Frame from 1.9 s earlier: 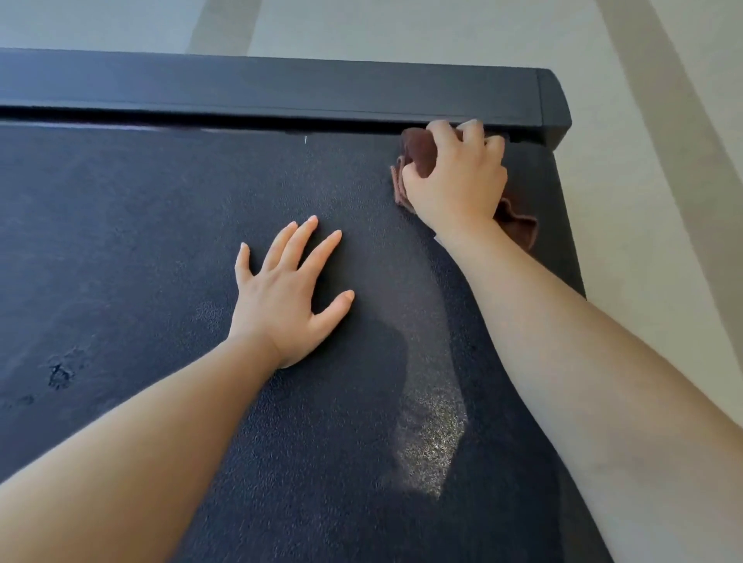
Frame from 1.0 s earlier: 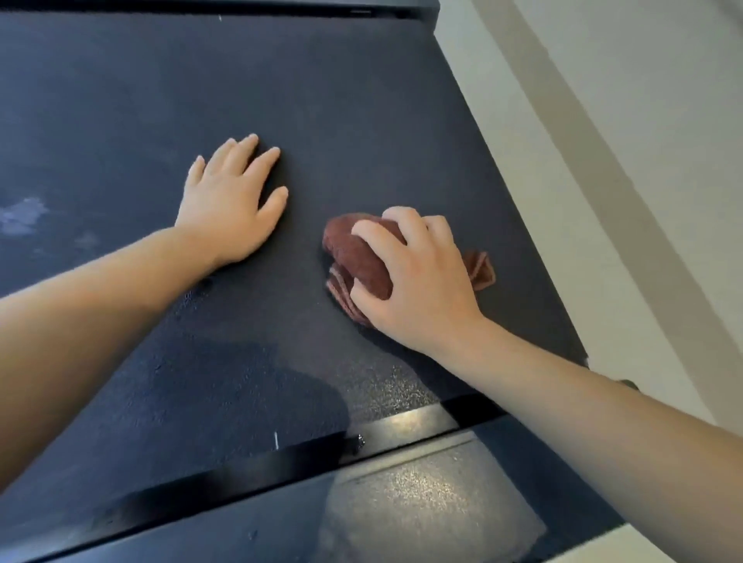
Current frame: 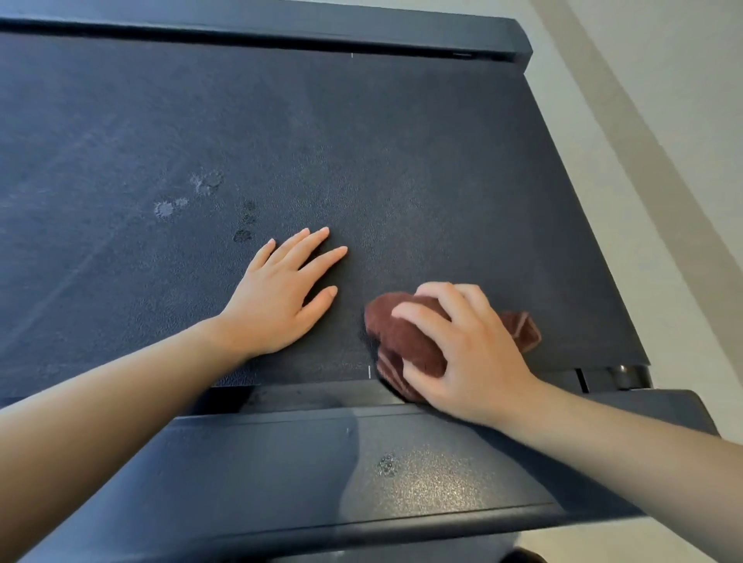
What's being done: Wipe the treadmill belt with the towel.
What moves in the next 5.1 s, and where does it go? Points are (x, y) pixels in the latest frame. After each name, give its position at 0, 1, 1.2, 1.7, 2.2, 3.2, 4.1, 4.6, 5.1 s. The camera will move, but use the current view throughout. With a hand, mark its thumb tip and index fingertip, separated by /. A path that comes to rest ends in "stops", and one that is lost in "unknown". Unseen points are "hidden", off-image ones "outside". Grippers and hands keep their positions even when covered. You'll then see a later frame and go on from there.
brown towel: (420, 346) (397, 228) (396, 244) (360, 132) (362, 103) (368, 139) (311, 137) (304, 53) (298, 130)
left hand: (332, 288)/(341, 248) (312, 233)/(305, 192) (308, 209)/(300, 171) (319, 136)/(317, 106) (321, 132)/(305, 99) (319, 133)/(307, 99) (252, 137)/(250, 106) stops
right hand: (404, 356)/(395, 314) (379, 229)/(384, 203) (379, 246)/(381, 221) (345, 131)/(356, 108) (350, 100)/(363, 78) (355, 141)/(367, 116) (294, 135)/(308, 113) (292, 51)/(308, 33) (285, 126)/(297, 111)

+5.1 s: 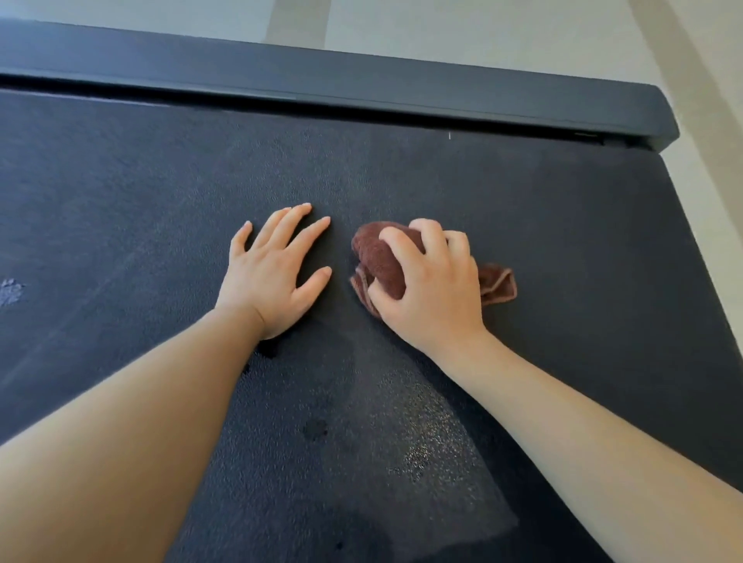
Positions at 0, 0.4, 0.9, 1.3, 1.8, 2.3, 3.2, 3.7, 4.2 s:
brown towel: (390, 269) (391, 254) outside (316, 450) outside outside (242, 336) (264, 224) (284, 128)
left hand: (326, 265)/(324, 215) (325, 264)/(324, 215) (292, 418)/(312, 351) (208, 513)/(253, 430) (148, 540)/(199, 442) (110, 537)/(169, 448) (170, 291)/(198, 247) (178, 223)/(192, 189) (174, 222)/(195, 187)
right hand: (376, 272)/(387, 237) (371, 257)/(385, 221) outside/(334, 517) (290, 453)/(307, 403) outside/(223, 562) outside/(198, 521) (216, 334)/(243, 297) (243, 222)/(261, 191) (266, 127)/(289, 103)

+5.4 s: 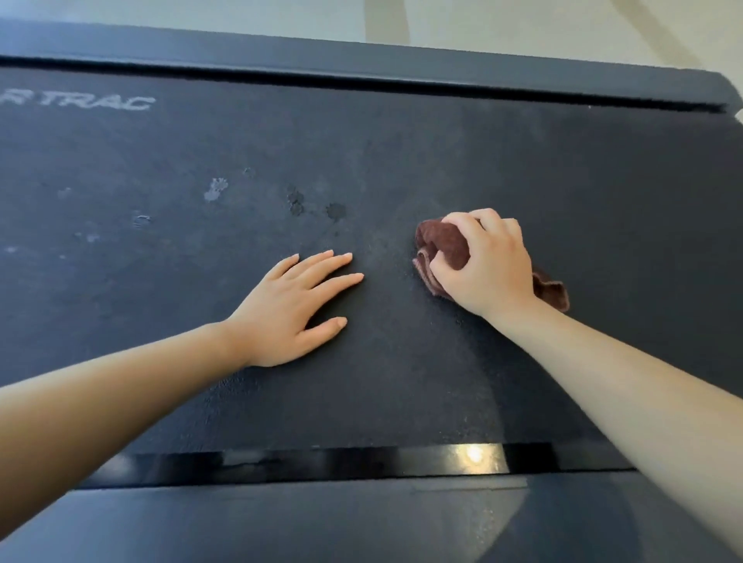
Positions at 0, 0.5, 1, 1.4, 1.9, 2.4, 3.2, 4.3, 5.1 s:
brown towel: (455, 248) (440, 345) (429, 352) (423, 335) (431, 221) (436, 124) (425, 101) (355, 258) (342, 303)
left hand: (344, 318)/(359, 272) (347, 318)/(360, 275) (346, 317)/(360, 274) (342, 330)/(364, 280) (348, 247)/(367, 213) (387, 146)/(386, 118) (386, 144)/(386, 117) (265, 343)/(283, 304) (262, 341)/(281, 294)
right hand: (439, 252)/(443, 224) (425, 354)/(419, 313) (413, 360)/(410, 315) (411, 345)/(406, 302) (415, 222)/(421, 195) (423, 122)/(433, 103) (413, 100)/(427, 82) (338, 265)/(345, 233) (328, 312)/(328, 276)

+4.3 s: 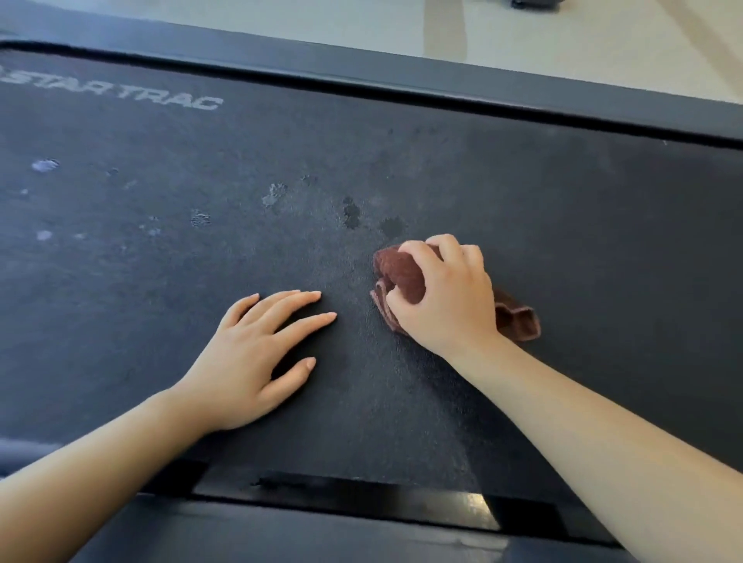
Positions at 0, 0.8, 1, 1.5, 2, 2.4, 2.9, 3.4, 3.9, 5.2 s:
brown towel: (410, 281) (394, 327) (392, 248) (406, 206) (435, 120) (424, 120) (325, 261) (309, 272) (230, 373) (304, 233)
left hand: (312, 360)/(331, 319) (309, 357)/(330, 309) (312, 276)/(324, 238) (370, 162)/(379, 137) (369, 152)/(380, 132) (369, 154)/(381, 132) (273, 251)/(293, 219) (185, 329)/(223, 284) (185, 332)/(224, 284) (265, 197)/(276, 165)
right hand: (393, 286)/(401, 253) (380, 336)/(382, 297) (376, 250)/(390, 221) (391, 205)/(411, 182) (424, 118)/(443, 101) (410, 118)/(430, 102) (307, 262)/(327, 232) (292, 276)/(307, 243) (202, 380)/(233, 334) (285, 232)/(302, 204)

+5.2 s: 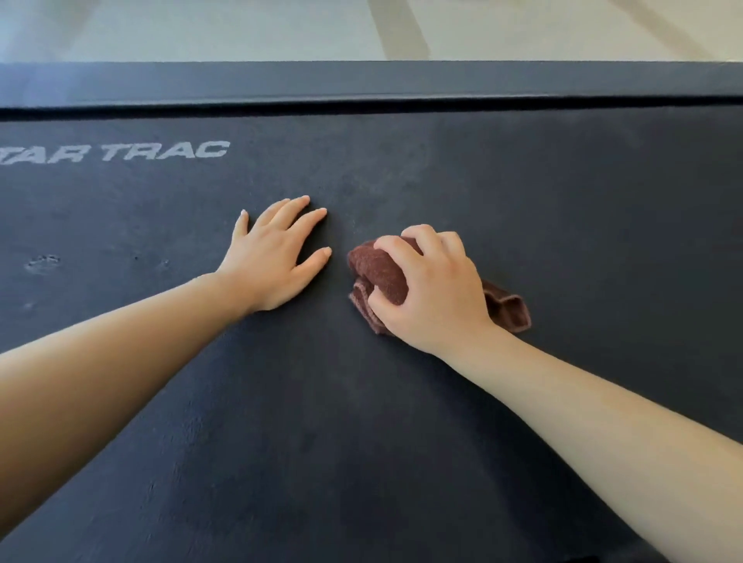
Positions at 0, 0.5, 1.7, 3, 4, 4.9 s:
brown towel: (391, 281) (390, 133) (330, 206) (287, 217) (254, 116) (243, 382)
left hand: (325, 247)/(321, 207) (341, 177)/(334, 144) (268, 206)/(271, 173) (228, 215)/(230, 181) (173, 173)/(175, 141) (141, 422)/(174, 351)
right hand: (372, 286)/(379, 249) (377, 134)/(390, 111) (312, 210)/(321, 182) (268, 219)/(277, 188) (237, 117)/(255, 94) (217, 392)/(234, 338)

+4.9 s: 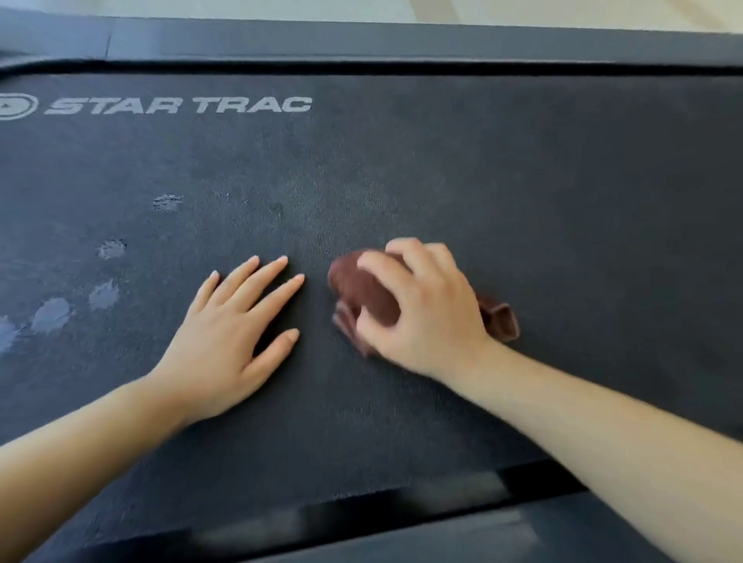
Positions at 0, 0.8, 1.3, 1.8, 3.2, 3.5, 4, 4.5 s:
brown towel: (378, 300) (344, 409) (283, 284) (254, 130) (240, 86) (225, 151) (180, 95) (149, 168)
left hand: (294, 331)/(300, 279) (244, 328)/(262, 275) (183, 278)/(191, 230) (190, 149)/(182, 116) (181, 143)/(184, 114) (185, 149)/(183, 113) (98, 150)/(104, 119) (105, 153)/(104, 118)
right hand: (362, 304)/(363, 264) (322, 428)/(322, 369) (262, 292)/(267, 253) (237, 133)/(246, 103) (224, 88)/(241, 62) (205, 155)/(220, 121) (159, 93)/(177, 72) (127, 175)/(140, 140)

